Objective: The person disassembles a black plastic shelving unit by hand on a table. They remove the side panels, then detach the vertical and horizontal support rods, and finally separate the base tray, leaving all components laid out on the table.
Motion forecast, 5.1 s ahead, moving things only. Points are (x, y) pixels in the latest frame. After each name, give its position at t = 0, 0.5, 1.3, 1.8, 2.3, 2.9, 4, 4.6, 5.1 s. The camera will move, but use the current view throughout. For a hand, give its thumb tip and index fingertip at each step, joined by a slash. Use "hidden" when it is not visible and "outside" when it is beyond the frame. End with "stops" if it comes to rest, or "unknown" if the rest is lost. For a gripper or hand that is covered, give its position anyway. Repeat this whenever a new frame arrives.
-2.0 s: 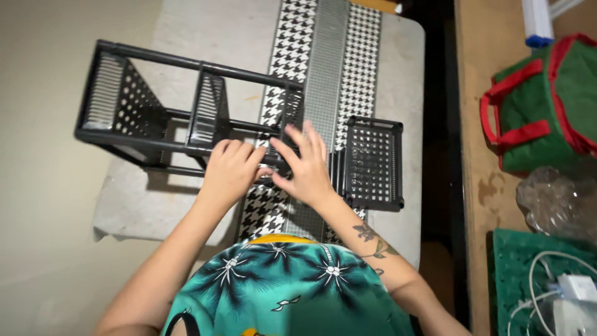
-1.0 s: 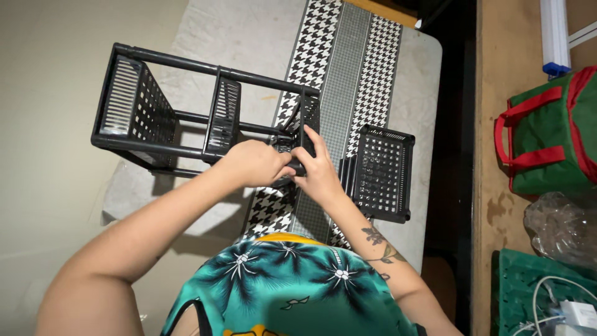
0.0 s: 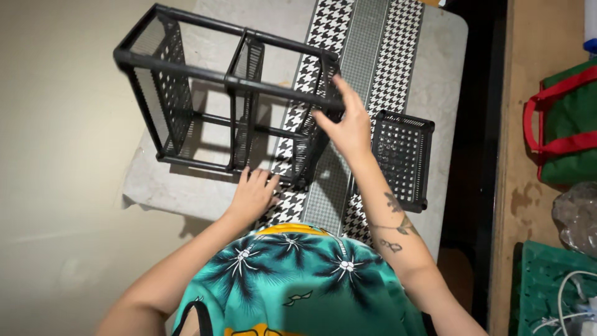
black plastic shelving unit: (201, 98) (200, 119) (198, 122) (199, 124) (198, 126) (195, 128) (182, 123) (190, 122) (189, 122)
black perforated tray: (319, 121) (310, 133) (303, 136) (303, 137) (305, 134) (303, 134) (312, 139) (320, 134) (320, 136)
black plastic rod: (285, 43) (279, 69) (272, 104) (271, 108) (269, 104) (267, 105) (260, 186) hidden hidden
black plastic rod: (282, 93) (275, 68) (269, 73) (270, 76) (266, 75) (264, 75) (268, 74) (269, 129) (270, 134)
black plastic rod: (266, 177) (262, 190) (255, 185) (255, 187) (262, 187) (262, 187) (271, 105) (279, 85) (280, 87)
black plastic rod: (277, 133) (267, 166) hidden hidden hidden hidden hidden (268, 174) (267, 173)
left hand: (276, 199)/(276, 175) (281, 198)/(268, 189) (286, 195)/(274, 184) (289, 197)/(276, 192) (291, 195)/(289, 185) (298, 190)/(286, 195) (277, 196)/(275, 181) (305, 184)/(294, 173) (307, 187)/(299, 172)
right hand: (316, 114)/(336, 76) (297, 167)/(328, 130) (284, 196)/(292, 175) (289, 198)/(292, 180) (293, 194)/(298, 173) (296, 195)/(300, 176) (303, 166)/(343, 128) (300, 184)/(307, 150) (300, 182)/(309, 161)

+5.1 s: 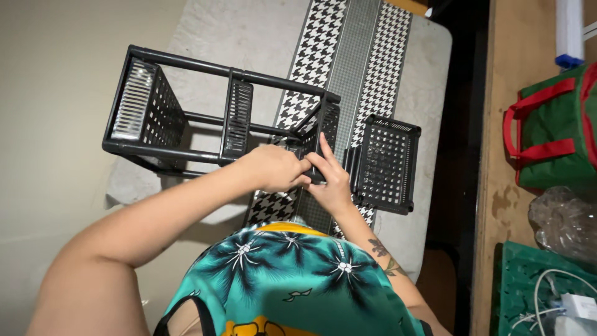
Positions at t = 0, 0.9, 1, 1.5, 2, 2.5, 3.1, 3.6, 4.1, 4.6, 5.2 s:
black plastic shelving unit: (189, 114) (185, 108) (176, 110) (187, 106) (201, 112) (206, 107) (185, 108) (201, 111) (208, 112) (224, 114) (234, 113)
black perforated tray: (320, 133) (320, 133) (323, 140) (318, 128) (313, 137) (307, 133) (311, 135) (323, 143) (346, 145) (375, 153) (378, 156)
black plastic rod: hidden hidden hidden (262, 175) (255, 187) (258, 176) (248, 171) (259, 181) (270, 175) (272, 176) (283, 178)
black plastic rod: (282, 83) (280, 76) (271, 72) (264, 123) (272, 111) (280, 101) (264, 96) (275, 98) (289, 94) (299, 101) (309, 101)
black plastic rod: (266, 168) (257, 160) (248, 155) (281, 68) (286, 70) (282, 68) (262, 62) (277, 70) (284, 60) (301, 71) (312, 72)
left hand: (306, 183)/(297, 168) (302, 179)/(289, 165) (301, 177)/(287, 164) (282, 190)/(293, 179) (280, 201)/(267, 194) (293, 189)/(283, 177) (287, 181)/(278, 180) (295, 196)/(279, 185) (309, 180)/(288, 173) (319, 181)/(318, 164) (328, 186)/(326, 177)
right hand: (298, 178)/(308, 158) (314, 165)/(314, 152) (320, 168)/(324, 152) (305, 163)/(324, 132) (289, 174)/(329, 116) (285, 187)/(296, 161) (314, 179)/(319, 162) (336, 178)/(347, 160) (364, 188)/(381, 170) (396, 197)/(409, 179) (398, 199)/(411, 186)

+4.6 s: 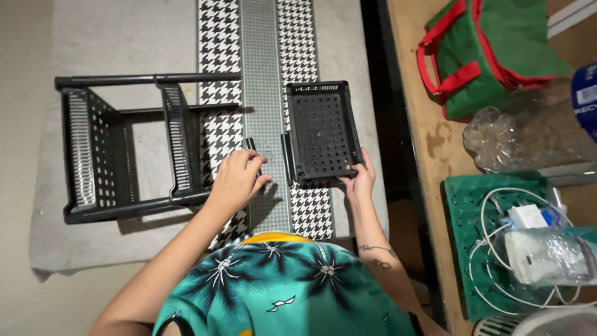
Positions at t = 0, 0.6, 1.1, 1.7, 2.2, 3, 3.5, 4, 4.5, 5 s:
black plastic shelving unit: (131, 147) (142, 143) (142, 143) (136, 144) (139, 146) (139, 145) (115, 148) (119, 141) (113, 140) (118, 131)
black perforated tray: (323, 131) (328, 132) (336, 136) stops
black plastic rod: (207, 195) (220, 193) (220, 193) (210, 197) (227, 188) (222, 174) stops
black plastic rod: hidden hidden hidden (187, 210) (191, 210) (204, 202) (166, 207) (198, 182) (175, 183) (244, 156)
black plastic rod: (216, 106) (227, 104) (227, 104) (216, 112) (216, 112) (219, 114) (220, 147) (220, 183) (220, 182) (220, 175)
black plastic rod: (201, 77) (213, 75) (213, 75) (209, 80) (210, 81) (205, 78) (204, 116) (209, 134) (202, 135) (208, 125)
left hand: (269, 179)/(263, 163) (280, 181)/(275, 173) (265, 200)/(260, 174) (194, 164)/(188, 181) (197, 165)/(190, 179) (199, 169)/(193, 169) (188, 173)/(180, 182) (188, 153)/(185, 170) (184, 148)/(182, 165) (177, 147)/(173, 163)
right hand: (354, 168)/(362, 147) (358, 168)/(366, 152) (286, 170)/(286, 153) (234, 189)/(235, 180) (259, 189)/(264, 186) (242, 199)/(231, 189) (226, 192)/(226, 174) (237, 166)/(246, 162) (233, 167)/(230, 148) (262, 141)/(259, 160)

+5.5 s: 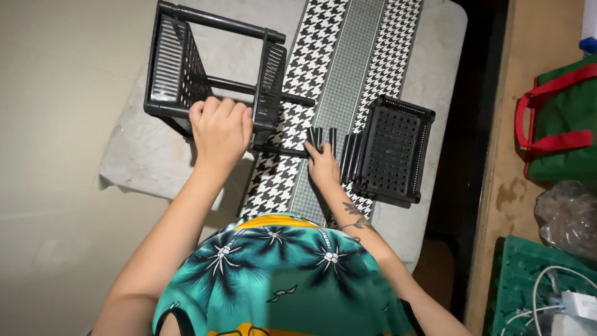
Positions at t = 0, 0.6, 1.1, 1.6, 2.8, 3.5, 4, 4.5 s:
black plastic shelving unit: (219, 79) (227, 74) (220, 105) (243, 97) (244, 86) (249, 93) stops
black plastic rod: (283, 151) (278, 148) (271, 171) (286, 170) (311, 156) stops
black plastic rod: (296, 99) (298, 98) hidden hidden (289, 160) (305, 149) (307, 151) (308, 153)
left hand: (249, 110)/(243, 115) (240, 137)/(253, 108) (244, 156)/(233, 163) (258, 143)/(244, 156) (255, 139)/(250, 125) (263, 125)/(254, 133) (262, 124)/(255, 133) (261, 126)/(252, 137)
right hand: (311, 160)/(310, 144) (292, 164)/(287, 145) (281, 177)/(288, 167) (287, 168)/(296, 175) (295, 177)/(302, 159) (311, 153)/(304, 146) (313, 161)/(308, 139) (320, 149)/(309, 161)

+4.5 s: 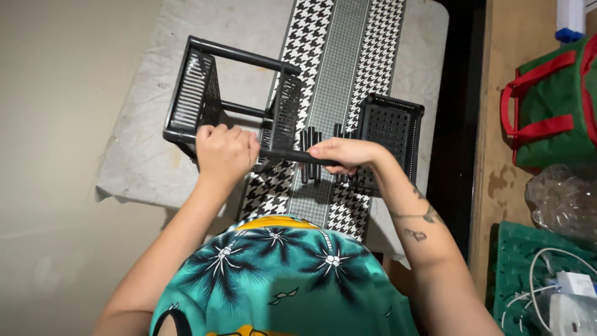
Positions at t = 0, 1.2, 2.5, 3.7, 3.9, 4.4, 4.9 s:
black plastic shelving unit: (238, 103) (235, 98) (242, 103) (248, 116) (247, 102) stops
black plastic rod: (300, 157) (327, 154) hidden hidden hidden (330, 158) (330, 158)
left hand: (252, 133)/(243, 145) (248, 129)/(239, 142) (271, 159)/(268, 153) (265, 202)/(250, 184) (264, 184)/(259, 170) (264, 167)/(265, 160) (256, 174)/(257, 170)
right hand: (312, 152)/(302, 165) (325, 162)/(336, 147) (276, 169)/(275, 137) (294, 84)/(317, 62) (283, 116)/(313, 80) (266, 185)/(271, 152) (270, 178)/(271, 160)

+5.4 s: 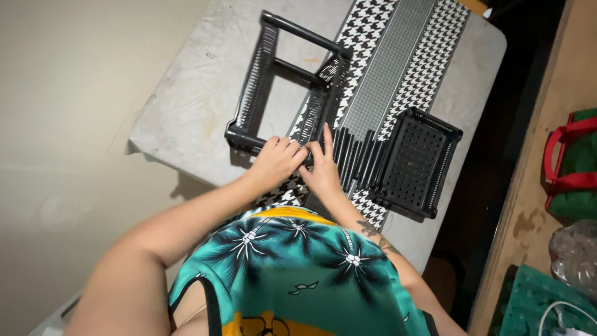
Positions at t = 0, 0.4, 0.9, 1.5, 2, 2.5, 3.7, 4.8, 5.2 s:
black plastic shelving unit: (287, 93) (281, 91) (286, 105) (289, 103) (287, 101) (280, 102) (296, 79) (290, 81) (283, 81)
left hand: (294, 162)/(299, 152) (286, 163)/(286, 159) (293, 178)/(290, 162) (316, 170)/(307, 150) (314, 169)/(301, 153) (310, 166)/(297, 156) (284, 151)/(288, 145) (282, 142)/(282, 141) (293, 147)/(295, 141)
right hand: (301, 165)/(307, 146) (299, 165)/(306, 152) (333, 124)/(345, 99) (305, 167)/(318, 134) (309, 164)/(321, 139) (316, 164)/(323, 133) (293, 170)/(306, 125) (295, 152)/(304, 137) (297, 154)/(306, 131)

